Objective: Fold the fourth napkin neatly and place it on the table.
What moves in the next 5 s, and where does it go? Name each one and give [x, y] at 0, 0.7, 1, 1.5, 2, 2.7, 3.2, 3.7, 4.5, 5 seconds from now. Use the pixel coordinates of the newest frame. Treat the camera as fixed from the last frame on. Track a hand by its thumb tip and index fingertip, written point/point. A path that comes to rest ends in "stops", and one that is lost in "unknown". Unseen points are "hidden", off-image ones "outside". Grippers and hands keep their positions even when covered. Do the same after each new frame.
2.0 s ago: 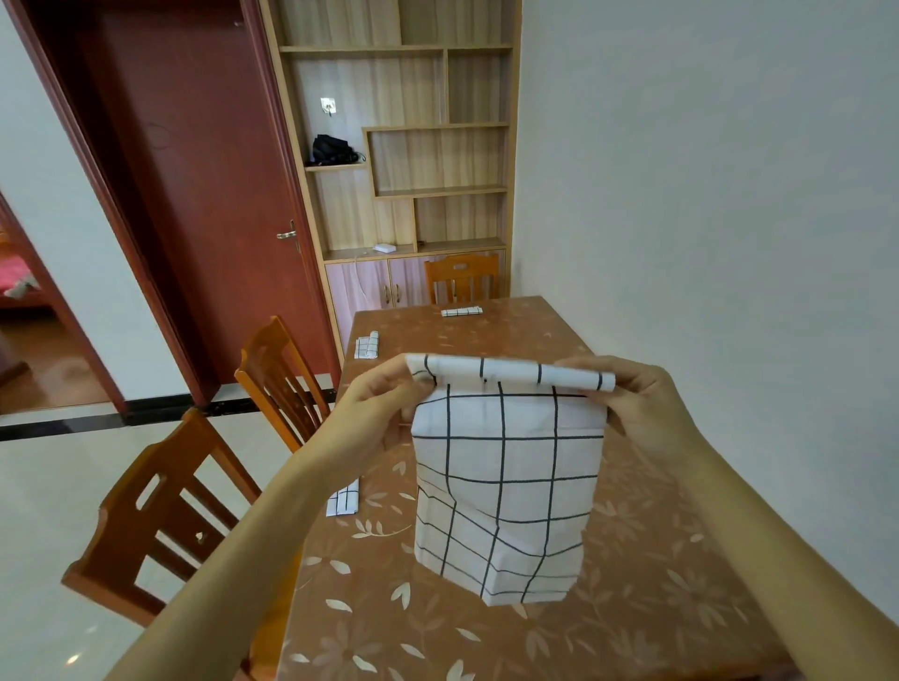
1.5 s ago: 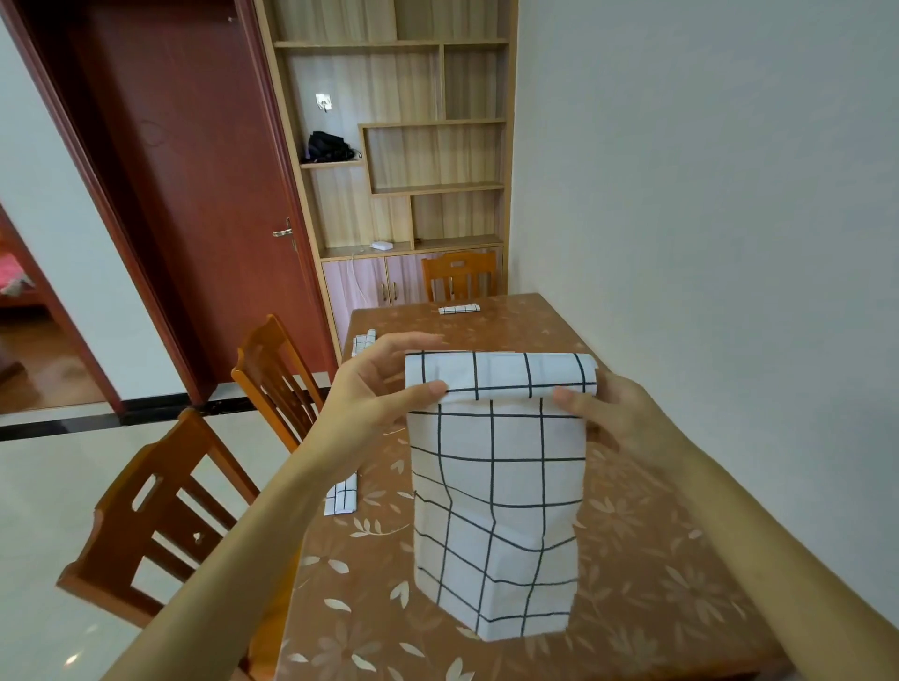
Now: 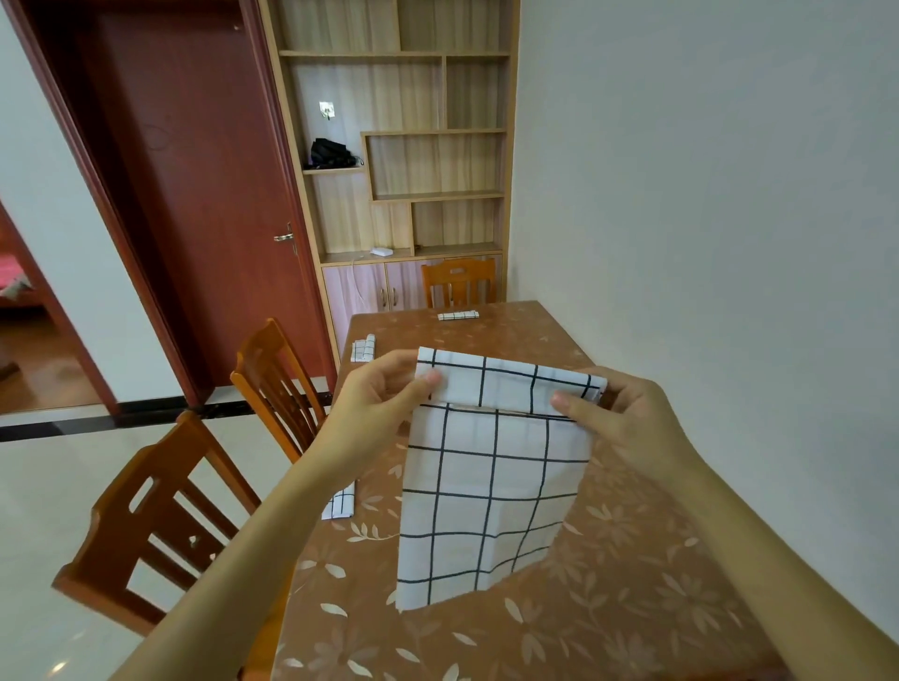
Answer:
white napkin with black grid: [494, 466] [494, 465] [506, 467] [504, 442] [511, 457] [539, 487] [557, 493] [584, 586] [586, 621] [585, 626]
left hand: [434, 371]/[446, 356] [440, 395]/[447, 372] [429, 369]/[447, 373] [445, 407]/[444, 371] [420, 380]/[451, 412] [465, 462]/[476, 452] [494, 471]/[498, 460] [543, 583]/[537, 565] outside/[577, 617] [559, 643]/[557, 618]
right hand: [556, 399]/[552, 384] [566, 399]/[547, 373] [554, 412]/[550, 390] [586, 381]/[549, 372] [554, 418]/[550, 395] [569, 447]/[562, 427] [626, 466]/[590, 467] [612, 580]/[611, 544] [600, 629]/[587, 596] [614, 629]/[611, 605]

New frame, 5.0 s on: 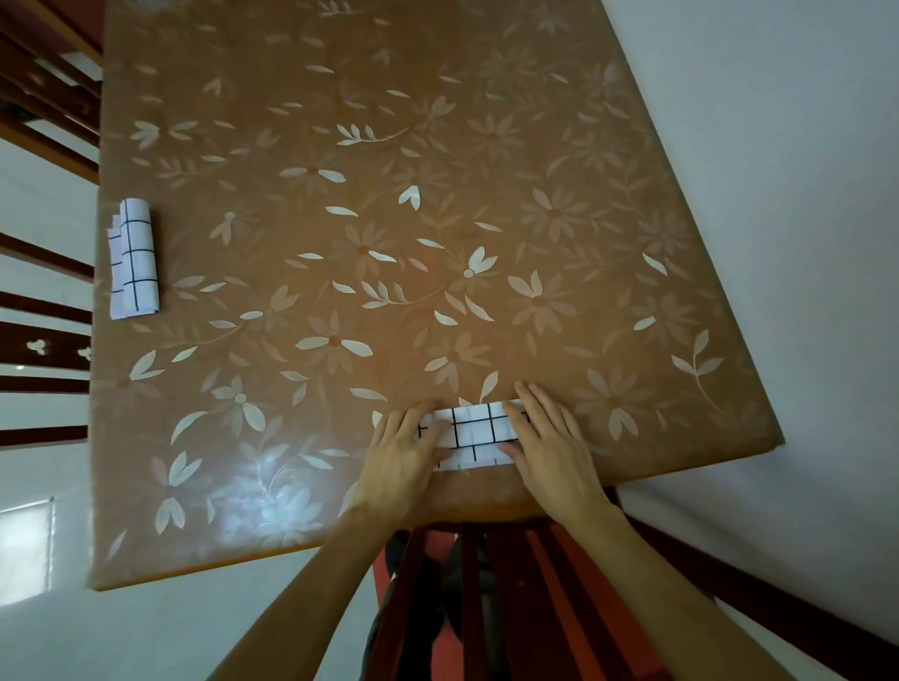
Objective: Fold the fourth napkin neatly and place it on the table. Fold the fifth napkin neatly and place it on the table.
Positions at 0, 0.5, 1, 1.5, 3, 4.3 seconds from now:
white napkin with black grid: [471, 435] [474, 448] [467, 418] [466, 419] [464, 477] [389, 456]
left hand: [436, 454]/[438, 428] [435, 461]/[439, 432] [439, 450]/[442, 435] [439, 460]/[445, 443] [404, 534]/[402, 474] [75, 286]/[109, 274]
right hand: [505, 441]/[511, 408] [520, 463]/[505, 431] [517, 443]/[496, 416] [517, 450]/[494, 419] [467, 508]/[486, 444] [111, 301]/[132, 276]

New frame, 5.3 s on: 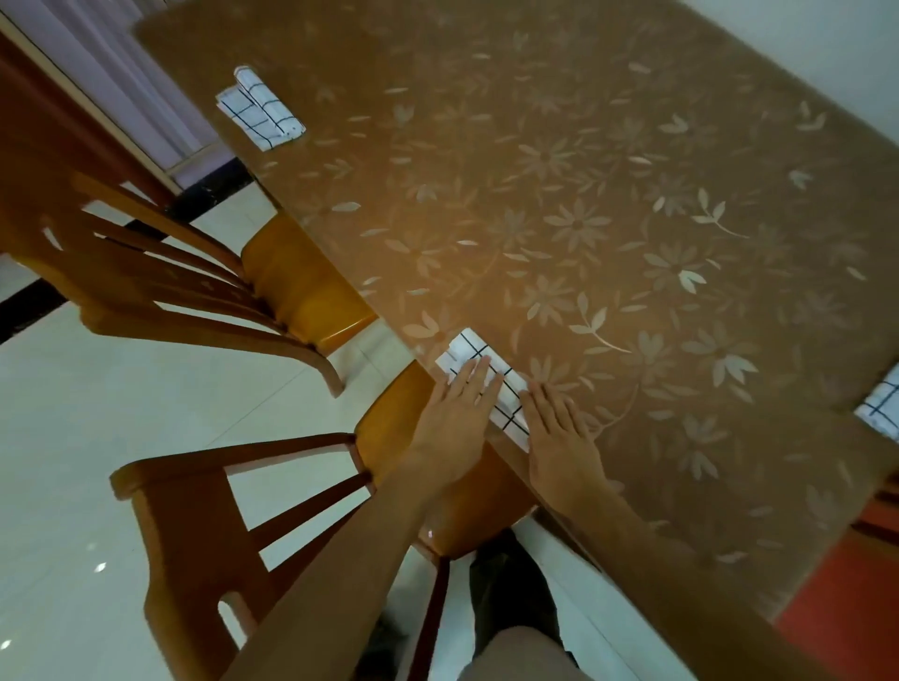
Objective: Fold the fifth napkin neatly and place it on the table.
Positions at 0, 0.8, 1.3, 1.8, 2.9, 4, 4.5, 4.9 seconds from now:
white napkin with black grid: [260, 110] [260, 110] [260, 110] [260, 110] [250, 113] [187, 19] hidden hidden
left hand: [478, 418]/[498, 366] outside outside [118, 56]/[141, 65] [231, 117]/[261, 100] outside outside outside
right hand: [522, 435]/[528, 394] [79, 497]/[97, 448] [109, 247]/[119, 228] [206, 121]/[232, 129] [260, 148]/[299, 150] outside outside outside

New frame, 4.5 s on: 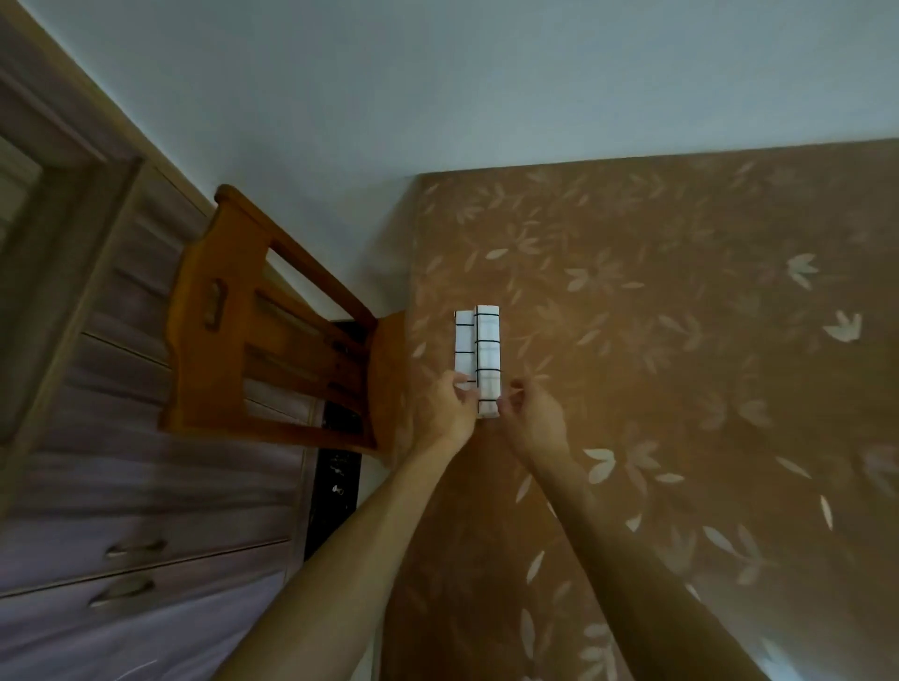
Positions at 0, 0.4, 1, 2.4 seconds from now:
white napkin with black grid: [478, 359] [462, 346] [447, 334] [444, 326]
left hand: [470, 381]/[466, 374] [462, 353]/[461, 348] [444, 346]/[439, 330] [429, 370]/[431, 343]
right hand: [505, 397]/[510, 384] [479, 363]/[484, 342] [453, 350]/[459, 332] [436, 343]/[453, 322]

